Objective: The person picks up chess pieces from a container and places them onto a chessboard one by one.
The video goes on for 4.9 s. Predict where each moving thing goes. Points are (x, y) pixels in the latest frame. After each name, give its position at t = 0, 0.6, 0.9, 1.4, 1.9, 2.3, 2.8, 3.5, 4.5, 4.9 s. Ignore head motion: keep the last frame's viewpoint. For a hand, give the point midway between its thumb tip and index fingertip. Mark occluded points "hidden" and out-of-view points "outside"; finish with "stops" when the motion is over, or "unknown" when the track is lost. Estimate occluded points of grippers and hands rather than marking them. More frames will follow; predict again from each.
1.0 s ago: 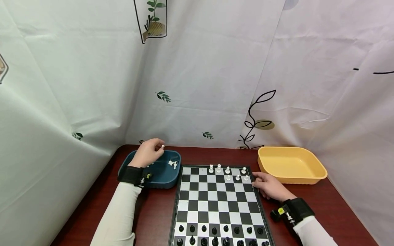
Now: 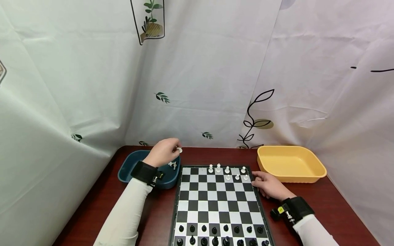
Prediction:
white chess knight: (179, 150) (199, 151) (209, 152) (223, 156) (232, 163) (235, 167) stops
left hand: (180, 150) (201, 152) (212, 154) (225, 158) (234, 164) (237, 169) (238, 171) (238, 170) (232, 161) (212, 152)

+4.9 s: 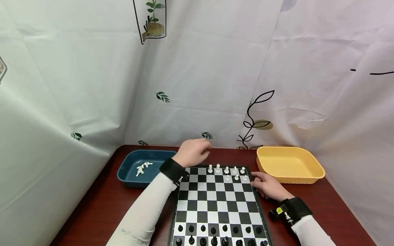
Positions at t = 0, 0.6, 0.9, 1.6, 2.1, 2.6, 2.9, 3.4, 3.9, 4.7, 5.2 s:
white chess knight: (170, 163) (170, 163) (170, 163) (170, 163) (170, 163) (170, 164) (169, 165) (169, 166) (169, 166) (170, 158) (174, 155)
left hand: (212, 152) (182, 148) (173, 150) (171, 157) (172, 160) (173, 164) (171, 166) (166, 167) (166, 167) (169, 160) (173, 156)

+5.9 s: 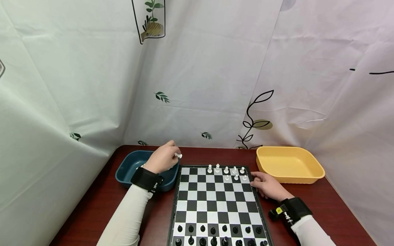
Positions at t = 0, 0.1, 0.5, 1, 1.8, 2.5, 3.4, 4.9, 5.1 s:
white chess knight: (179, 156) (179, 156) (185, 159) (192, 165) (194, 170) stops
left hand: (179, 158) (180, 158) (185, 161) (193, 166) (195, 171) (197, 170) (195, 167) (170, 166) (170, 168)

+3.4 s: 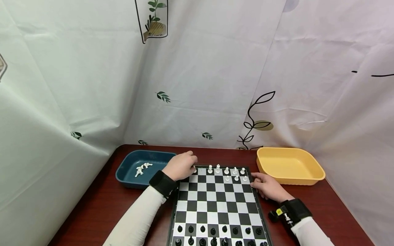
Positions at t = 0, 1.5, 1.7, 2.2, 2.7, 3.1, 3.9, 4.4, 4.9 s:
white chess pawn: (170, 167) (170, 167) (170, 167) (170, 167) (171, 166) (172, 164) (176, 155) (181, 154) (185, 156)
left hand: (195, 167) (170, 165) (171, 168) (169, 168) (168, 166) (169, 165) (176, 156) (181, 155) (185, 157)

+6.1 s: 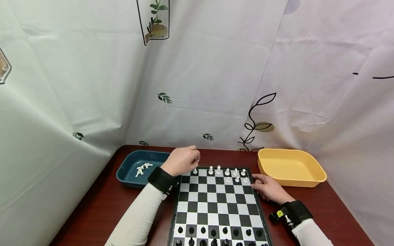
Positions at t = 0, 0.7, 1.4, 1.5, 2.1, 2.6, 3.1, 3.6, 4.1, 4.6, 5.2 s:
white chess pawn: (198, 161) (210, 168) (217, 174) (218, 175) (220, 178) stops
left hand: (198, 162) (210, 169) (217, 176) (218, 176) (220, 178) (221, 180) (223, 180) (224, 179) (216, 166) (202, 154) (182, 151)

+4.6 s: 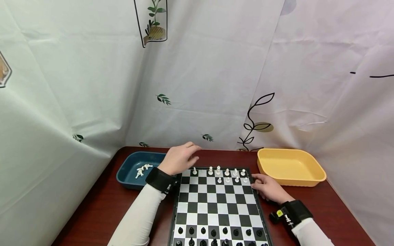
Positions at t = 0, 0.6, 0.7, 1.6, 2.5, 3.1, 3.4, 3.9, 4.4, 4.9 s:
white chess pawn: (172, 167) (172, 167) (172, 167) (172, 167) (173, 167) (173, 167) (173, 167) (171, 164) (174, 156) (186, 155)
left hand: (201, 155) (181, 152) (180, 152) (175, 160) (175, 170) (173, 170) (172, 170) (169, 168) (174, 157) (186, 156)

